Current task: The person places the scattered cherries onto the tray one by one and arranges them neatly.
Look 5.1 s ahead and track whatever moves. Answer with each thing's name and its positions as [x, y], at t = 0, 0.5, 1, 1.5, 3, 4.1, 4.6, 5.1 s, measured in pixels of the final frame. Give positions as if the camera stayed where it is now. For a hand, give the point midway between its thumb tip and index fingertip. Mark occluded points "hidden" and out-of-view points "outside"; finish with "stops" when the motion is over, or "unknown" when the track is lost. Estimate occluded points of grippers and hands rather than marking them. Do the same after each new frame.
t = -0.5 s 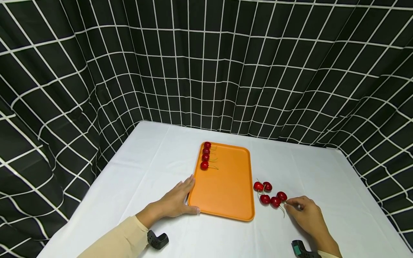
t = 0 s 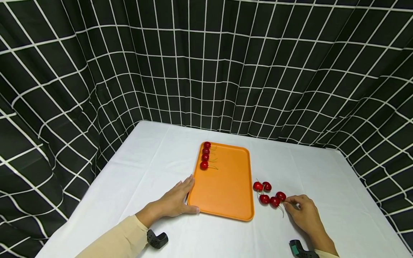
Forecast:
dark red cherry: [281, 196] [287, 191] [290, 168] [251, 149] [204, 170] [203, 173] stops
right hand: [290, 203] [295, 198] [299, 174] [261, 155] [213, 173] [213, 175] [228, 170] [265, 173]

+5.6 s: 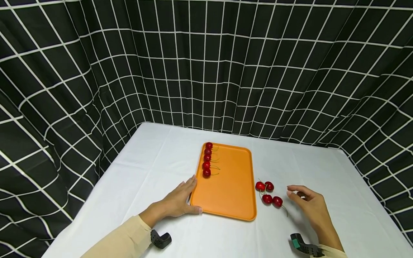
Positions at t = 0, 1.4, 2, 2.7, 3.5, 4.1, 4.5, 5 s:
dark red cherry: [277, 202] [279, 200] [286, 188] [267, 163] [216, 163] [206, 179] stops
right hand: [292, 189] [290, 205] [296, 191] [278, 169] [226, 166] [216, 181] stops

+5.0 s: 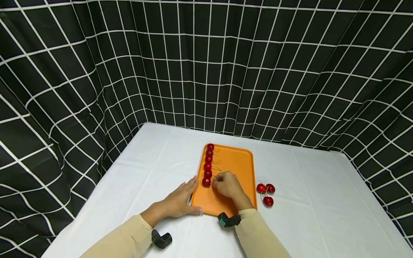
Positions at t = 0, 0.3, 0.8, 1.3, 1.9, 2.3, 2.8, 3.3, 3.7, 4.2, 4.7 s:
dark red cherry: [270, 188] [270, 188] [270, 188] [270, 188] [272, 188] [275, 185] [282, 187] [281, 187] [274, 170] [237, 170] [208, 185]
right hand: [217, 184] [225, 178] [257, 168] [273, 172] [264, 180] [270, 175] [295, 182] [291, 185] [285, 169] [248, 169] [220, 184]

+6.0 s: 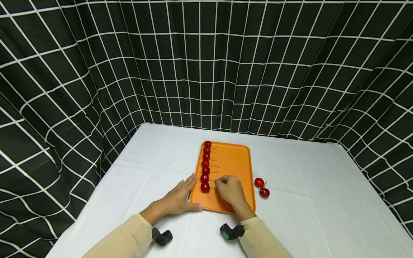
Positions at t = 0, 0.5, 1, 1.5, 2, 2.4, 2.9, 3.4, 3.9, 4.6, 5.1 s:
dark red cherry: [264, 193] [264, 193] [264, 193] [265, 193] [269, 189] [266, 175] [227, 176] [204, 189] [202, 196] stops
right hand: [220, 182] [261, 163] [271, 175] [276, 188] [279, 188] [277, 177] [240, 177] [215, 190] [214, 196] [217, 193] [245, 183]

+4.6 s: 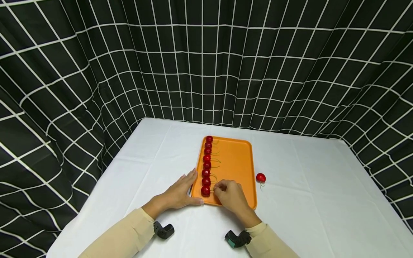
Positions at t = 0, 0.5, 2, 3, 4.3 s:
bright red cherry: [261, 178] hidden [265, 171] [217, 178] [202, 197]
right hand: [218, 189] [247, 178] [275, 177] [229, 182] [215, 202]

